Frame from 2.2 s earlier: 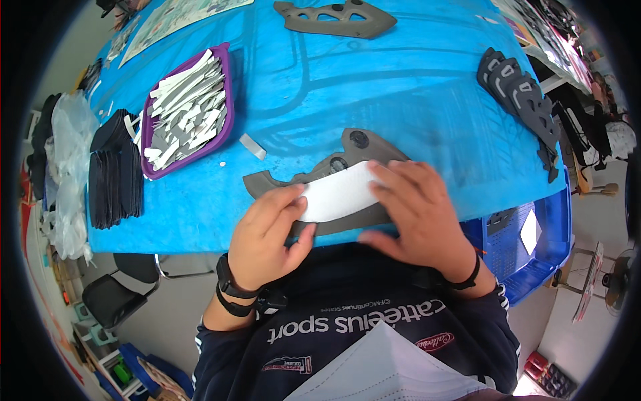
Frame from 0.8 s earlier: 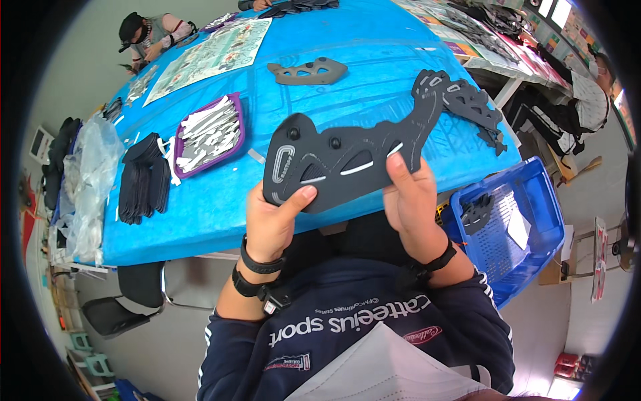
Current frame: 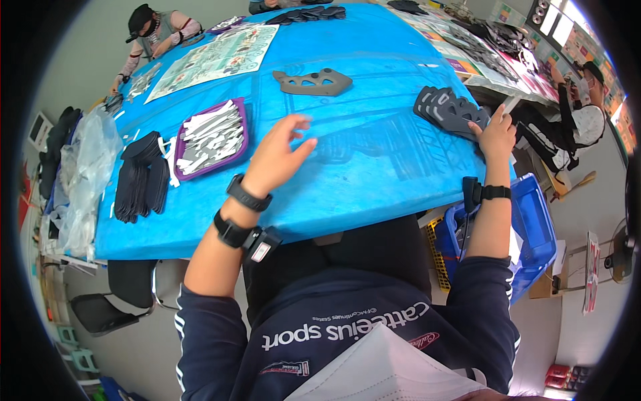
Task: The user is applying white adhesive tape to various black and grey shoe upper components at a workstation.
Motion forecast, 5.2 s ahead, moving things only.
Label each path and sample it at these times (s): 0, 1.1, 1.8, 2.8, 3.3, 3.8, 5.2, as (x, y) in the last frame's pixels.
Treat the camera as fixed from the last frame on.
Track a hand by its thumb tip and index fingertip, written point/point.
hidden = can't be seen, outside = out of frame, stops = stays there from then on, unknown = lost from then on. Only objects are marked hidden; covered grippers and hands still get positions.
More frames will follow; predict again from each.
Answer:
dark grey shoe upper with cutouts: (314, 82) (328, 92) (314, 197) (369, 144) (324, 160) (285, 181) (290, 191)
short grey and white tape strip: hidden hidden hidden (261, 172) (320, 209) hidden (324, 209)
left hand: (312, 142)/(308, 119) (352, 123)/(334, 97) (255, 201)/(270, 184) (251, 171)/(255, 164) (315, 209)/(312, 198) (292, 203)/(295, 216) (300, 219)/(292, 204)
right hand: (474, 122)/(501, 111) (389, 181)/(392, 169) (371, 231)/(368, 215) (420, 183)/(419, 169) (396, 192)/(391, 176) (344, 194)/(346, 159) (346, 213)/(339, 196)

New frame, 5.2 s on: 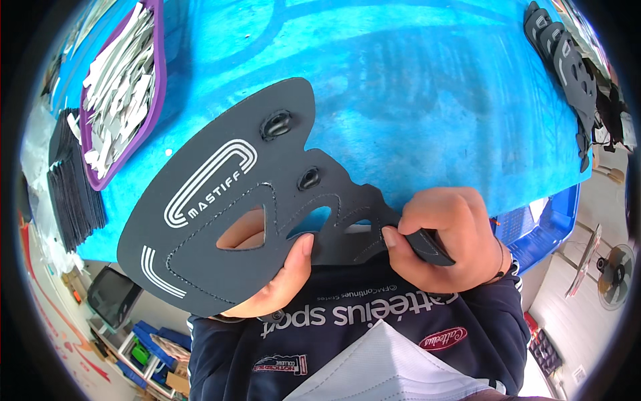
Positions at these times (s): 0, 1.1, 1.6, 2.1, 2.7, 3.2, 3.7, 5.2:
dark grey shoe upper with cutouts: (280, 211) (259, 244) (534, 55) (516, 54) (523, 60) (517, 57) (520, 58) (350, 205)
short grey and white tape strip: (358, 229) hidden (546, 117) (531, 109) (538, 114) (545, 131) (545, 131) (439, 205)
long grey and white tape strip: hidden hidden hidden hidden (104, 55) (318, 153) (298, 187) (349, 220)
left hand: (308, 242)/(288, 200) (308, 283)/(287, 222) (88, 84)/(92, 60) (127, 60)/(123, 57) (105, 63)/(103, 53) (278, 185)/(276, 169) (299, 187)/(290, 176) (258, 231)/(233, 199)
right hand: (398, 230)/(397, 217) (356, 260)/(355, 238) (528, 105)/(530, 96) (517, 104)/(515, 94) (524, 110)/(521, 98) (524, 123)/(528, 108) (525, 126)/(528, 111) (448, 216)/(459, 182)

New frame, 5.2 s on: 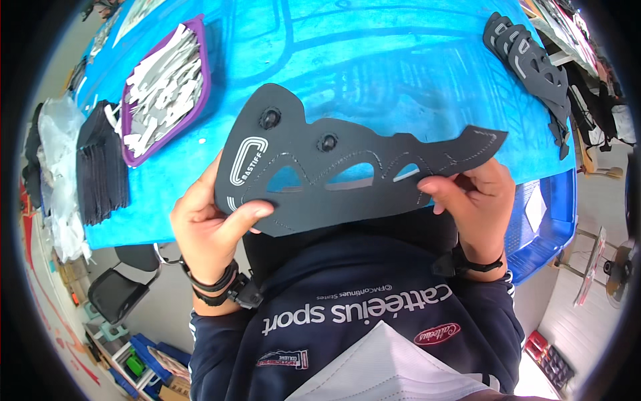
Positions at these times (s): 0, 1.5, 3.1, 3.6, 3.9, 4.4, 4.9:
dark grey shoe upper with cutouts: (335, 172) (341, 178) (325, 139) (319, 145) (315, 140) stops
short grey and white tape strip: (406, 175) (390, 166) (272, 161) (263, 160) (238, 200) hidden hidden
long grey and white tape strip: (335, 185) (338, 183) (322, 161) (329, 156) (297, 195) hidden hidden
curved white-backed fabric patch: hidden hidden (95, 143) (83, 156) (190, 284) (310, 167) (310, 167)
left hand: (267, 199)/(250, 176) (267, 208)/(248, 185) (125, 153)/(108, 145) (100, 167)/(65, 171) (218, 324)/(90, 233) (276, 204)/(250, 169) (276, 210)/(259, 178)
right hand: (418, 188)/(425, 162) (420, 167)/(422, 152) (344, 194)/(338, 150) (368, 183)/(393, 105) (338, 277)/(324, 201) (378, 187)/(371, 162) (372, 188)/(366, 164)

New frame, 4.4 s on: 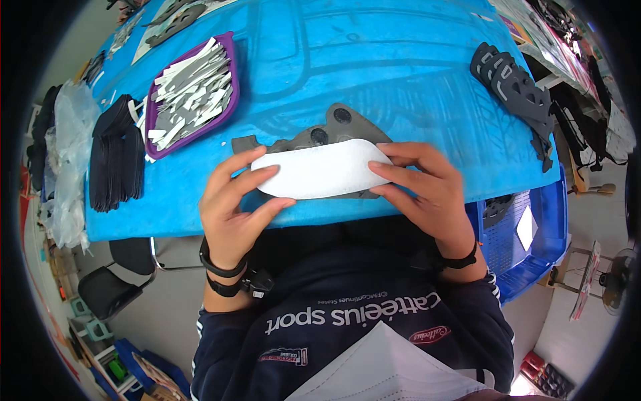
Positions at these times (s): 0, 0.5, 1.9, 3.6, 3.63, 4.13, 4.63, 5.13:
dark grey shoe upper with cutouts: (325, 145) (325, 145) (325, 145) (340, 174) (341, 176) (486, 157) (436, 162) (509, 79)
short grey and white tape strip: hidden hidden hidden hidden hidden (514, 156) (469, 159) hidden
long grey and white tape strip: hidden hidden hidden hidden hidden (496, 188) (442, 190) hidden
left hand: (288, 204)/(270, 170) (287, 212)/(275, 181) (294, 213)/(281, 180) (277, 209)/(284, 183) (275, 215)/(283, 193) (400, 205)/(395, 158) (378, 186)/(376, 141) (254, 191)/(243, 147)
right hand: (378, 193)/(372, 169) (372, 195)/(367, 173) (378, 193)/(370, 170) (343, 211)/(334, 182) (340, 218)/(327, 195) (498, 188)/(510, 154) (467, 184)/(470, 153) (532, 86)/(557, 86)

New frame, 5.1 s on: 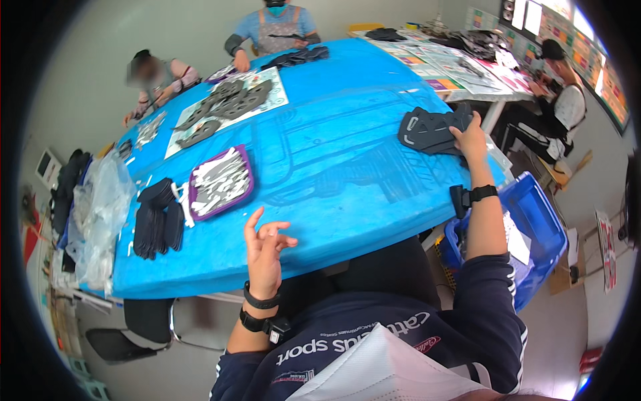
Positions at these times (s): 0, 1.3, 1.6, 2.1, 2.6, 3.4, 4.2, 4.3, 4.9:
pair of overlapping grey shoe uppers: (252, 97) (252, 97) (257, 95) (296, 98) (336, 98) stops
dark grey shoe upper with cutouts: (200, 132) (200, 132) (200, 132) (215, 128) (276, 132) stops
dark grey shoe upper with cutouts: hidden (236, 96) (236, 96) (236, 96) (236, 96) (236, 96) (236, 96) (236, 96) (247, 79)
left hand: (267, 230)/(260, 208) (233, 114)/(221, 110) (246, 116)/(234, 114) (279, 126)/(272, 115) (290, 109)/(296, 100) (237, 127)/(232, 123) (231, 118)/(220, 114) (233, 120)/(222, 112) (230, 96)/(224, 82)
right hand: (451, 126)/(473, 112) (356, 221)/(354, 215) stops

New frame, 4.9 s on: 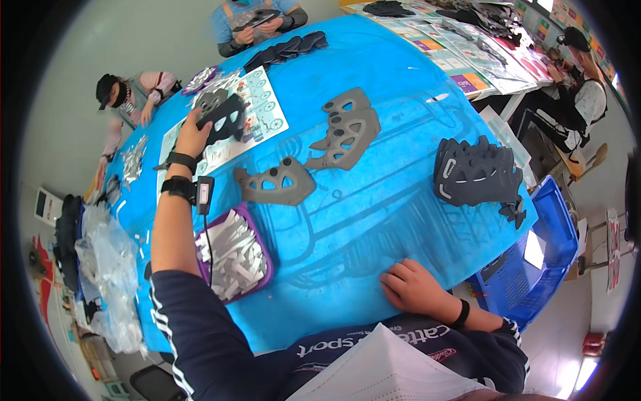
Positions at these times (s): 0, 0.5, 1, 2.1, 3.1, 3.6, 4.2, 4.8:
pair of overlapping grey shoe uppers: (348, 130) (348, 130) (348, 130) (355, 129) (378, 189) stops
dark grey shoe upper with cutouts: (277, 183) (277, 183) (277, 183) (277, 183) (314, 192) (319, 221) (316, 245) (316, 245)
dark grey shoe upper with cutouts: (222, 120) (296, 384) (386, 224) (452, 237) (419, 234) (415, 226) (415, 216) (419, 197)
small grey and white tape strip: hidden hidden hidden hidden hidden hidden (237, 259) (331, 306)
left hand: (208, 124)/(196, 107) (281, 290)/(274, 268) (315, 300)/(298, 284) (338, 143)/(318, 130) (307, 200)/(303, 180) (310, 205)/(312, 189) (242, 264)/(243, 251) (318, 308)/(323, 303)
right hand: (387, 286)/(385, 280) (397, 296)/(396, 287) (427, 255)/(429, 248) (427, 240)/(426, 230) (432, 230)/(432, 219) (434, 228)/(434, 218) (438, 227)/(439, 217) (447, 237)/(450, 227)

